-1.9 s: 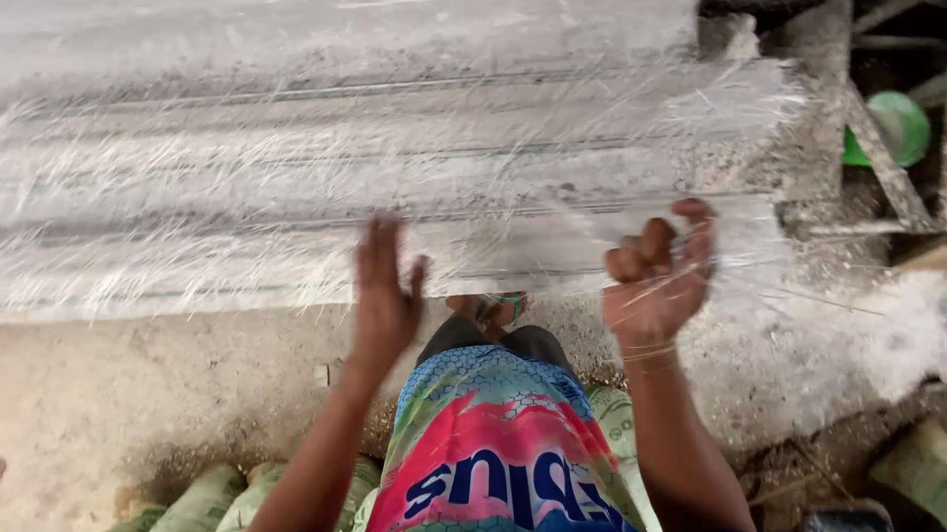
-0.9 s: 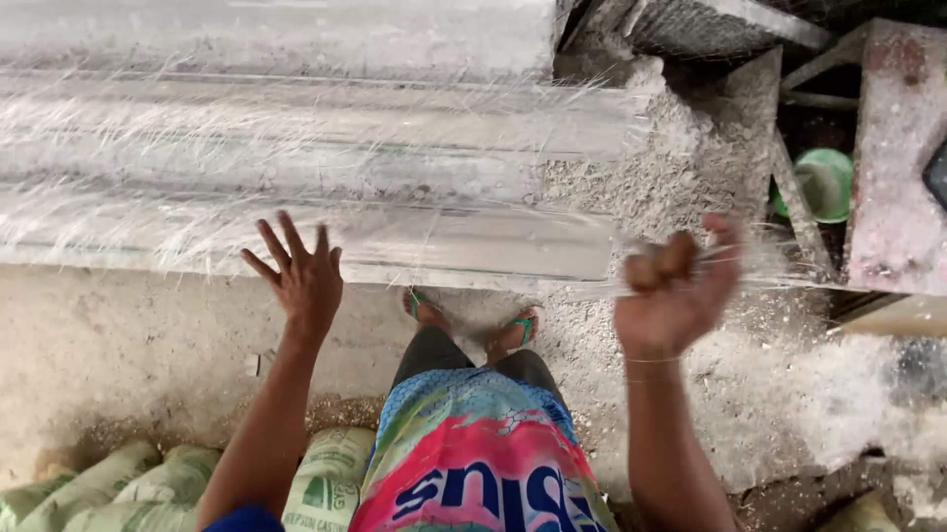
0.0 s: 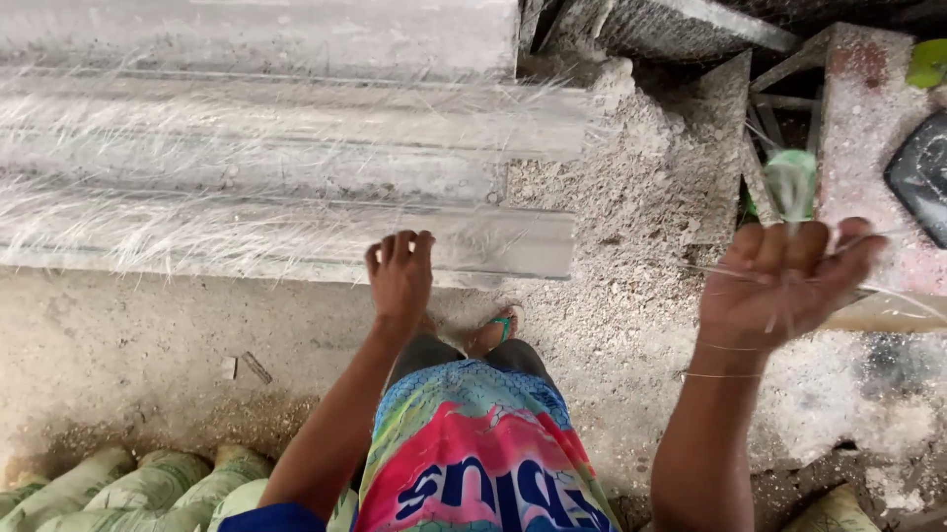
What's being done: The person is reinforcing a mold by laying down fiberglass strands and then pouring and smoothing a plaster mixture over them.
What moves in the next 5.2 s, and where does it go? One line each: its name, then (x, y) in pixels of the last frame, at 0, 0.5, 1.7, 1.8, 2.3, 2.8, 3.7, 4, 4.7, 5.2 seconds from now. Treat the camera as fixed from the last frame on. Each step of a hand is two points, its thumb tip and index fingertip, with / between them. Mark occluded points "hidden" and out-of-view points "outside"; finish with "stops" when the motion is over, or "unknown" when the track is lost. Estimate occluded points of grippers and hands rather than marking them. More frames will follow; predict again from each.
bunch of white fiberglass strands: (789, 229) (577, 294) (537, 249) (529, 239) (522, 107) (542, 117) hidden hidden hidden hidden
left hand: (421, 247)/(428, 237) (582, 323)/(589, 305) (527, 253)/(530, 224) (512, 242)/(517, 229) (518, 137)/(512, 115) (510, 122)/(510, 122) (542, 235)/(541, 234) (506, 259)/(511, 255) (350, 302)/(323, 273) (132, 332)/(109, 296)
right hand: (873, 256)/(853, 233) (626, 279)/(594, 247) (552, 252)/(549, 240) (551, 251)/(552, 233) (616, 267)/(620, 249) (655, 301)/(649, 293) (613, 268)/(585, 273) (617, 254)/(597, 251) (574, 227)/(569, 230) (295, 268)/(295, 254)

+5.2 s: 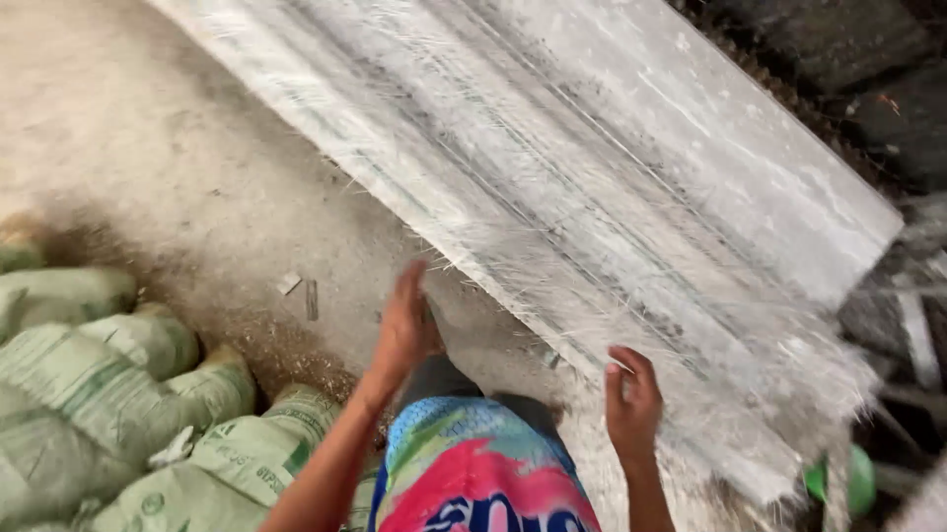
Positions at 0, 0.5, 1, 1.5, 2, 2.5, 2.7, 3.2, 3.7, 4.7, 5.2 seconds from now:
left hand: (420, 300)/(429, 258) (274, 88)/(260, 63) (271, 61)/(272, 58) outside outside (784, 405)/(827, 441) outside (709, 419)/(715, 420) (593, 333)/(602, 323) (435, 195)/(432, 198) (411, 148)/(421, 151)
right hand: (613, 366)/(613, 349) (537, 326)/(537, 313) (495, 268)/(494, 262) (530, 283)/(529, 277) (582, 334)/(580, 326) (656, 471)/(654, 455) outside/(708, 515) (754, 505)/(734, 488) outside (686, 393)/(685, 387) (717, 428)/(722, 418)

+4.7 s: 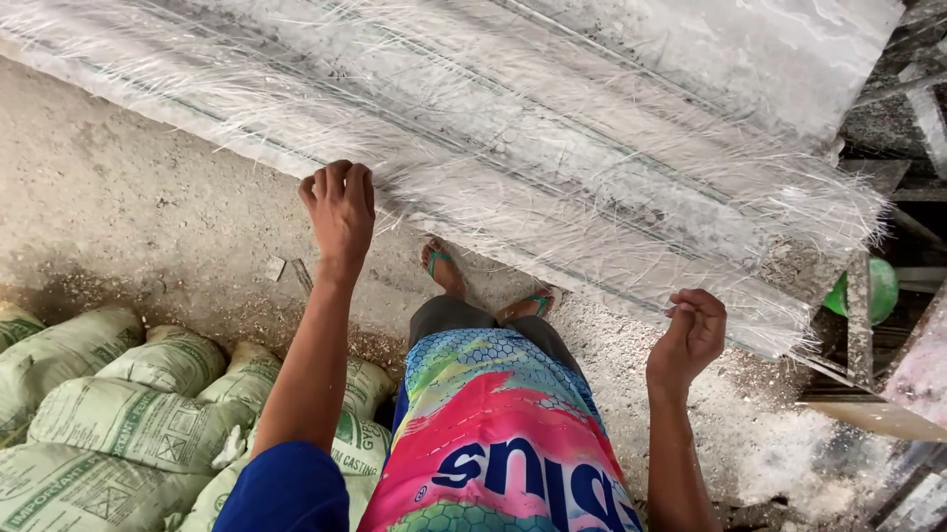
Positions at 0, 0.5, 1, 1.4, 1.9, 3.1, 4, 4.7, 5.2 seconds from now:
left hand: (366, 172)/(364, 176) (309, 139)/(322, 138) (896, 378)/(943, 364) (720, 310)/(747, 306) (696, 298)/(682, 298) outside outside outside outside
right hand: (687, 303)/(684, 298) (728, 327)/(730, 318) (762, 387)/(757, 373) (779, 361)/(766, 344) (815, 375)/(828, 368) outside outside outside outside

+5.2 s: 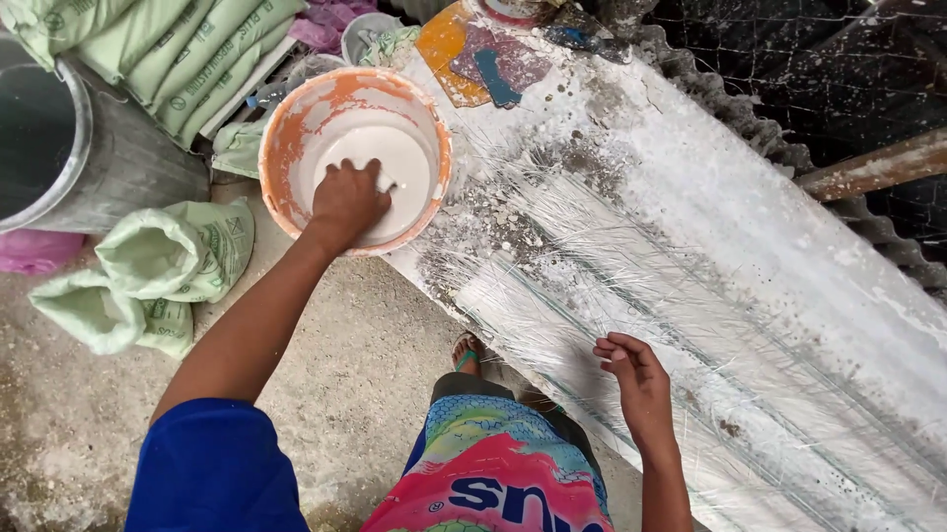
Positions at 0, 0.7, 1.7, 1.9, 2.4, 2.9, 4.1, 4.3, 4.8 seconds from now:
white plastic scoop: (370, 166) (440, 141) (553, 179) (578, 198) (764, 338) outside outside outside outside
left hand: (379, 191)/(372, 170) (412, 140)/(416, 117) (538, 171)/(544, 150) (565, 187)/(574, 165) (754, 325)/(770, 312) outside outside outside outside
right hand: (618, 350)/(610, 336) (678, 391)/(671, 374) (719, 493)/(720, 476) (740, 515)/(740, 498) outside outside outside outside outside

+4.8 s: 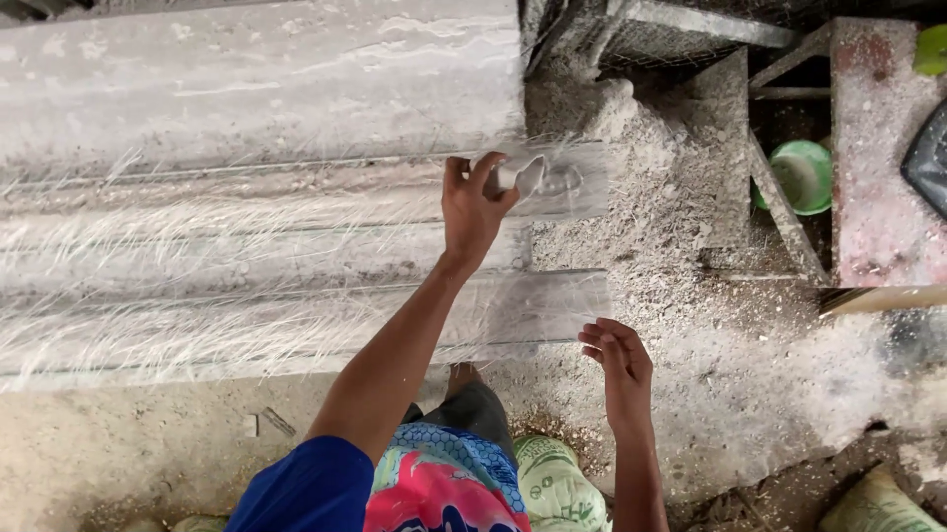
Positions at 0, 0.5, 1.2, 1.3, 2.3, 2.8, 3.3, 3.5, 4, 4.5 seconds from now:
white plastic scoop: (512, 176) (190, 202) outside outside outside outside outside outside outside outside
left hand: (509, 186)/(499, 160) (216, 223)/(177, 198) outside outside outside outside outside outside outside outside
right hand: (607, 335)/(595, 324) (434, 314)/(429, 305) outside/(1, 285) outside outside outside outside outside outside outside

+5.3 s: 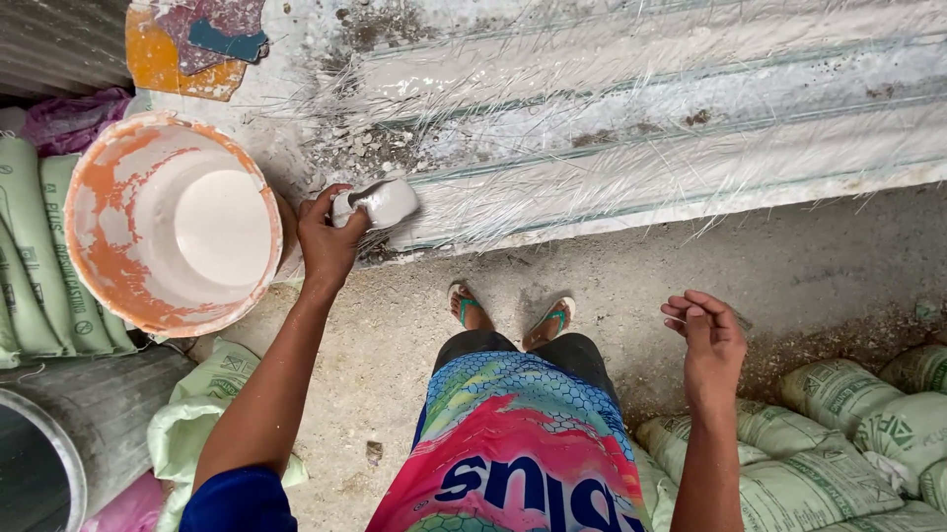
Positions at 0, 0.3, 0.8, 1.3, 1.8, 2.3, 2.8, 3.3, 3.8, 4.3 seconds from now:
white plastic scoop: (379, 205) (434, 194) (696, 139) outside outside outside outside outside outside (864, 146)
left hand: (360, 209)/(348, 186) (416, 197)/(406, 174) (679, 135)/(683, 111) outside outside outside outside outside outside (880, 155)/(862, 155)
right hand: (698, 307)/(690, 294) (741, 305)/(732, 292) outside outside outside outside outside outside outside outside

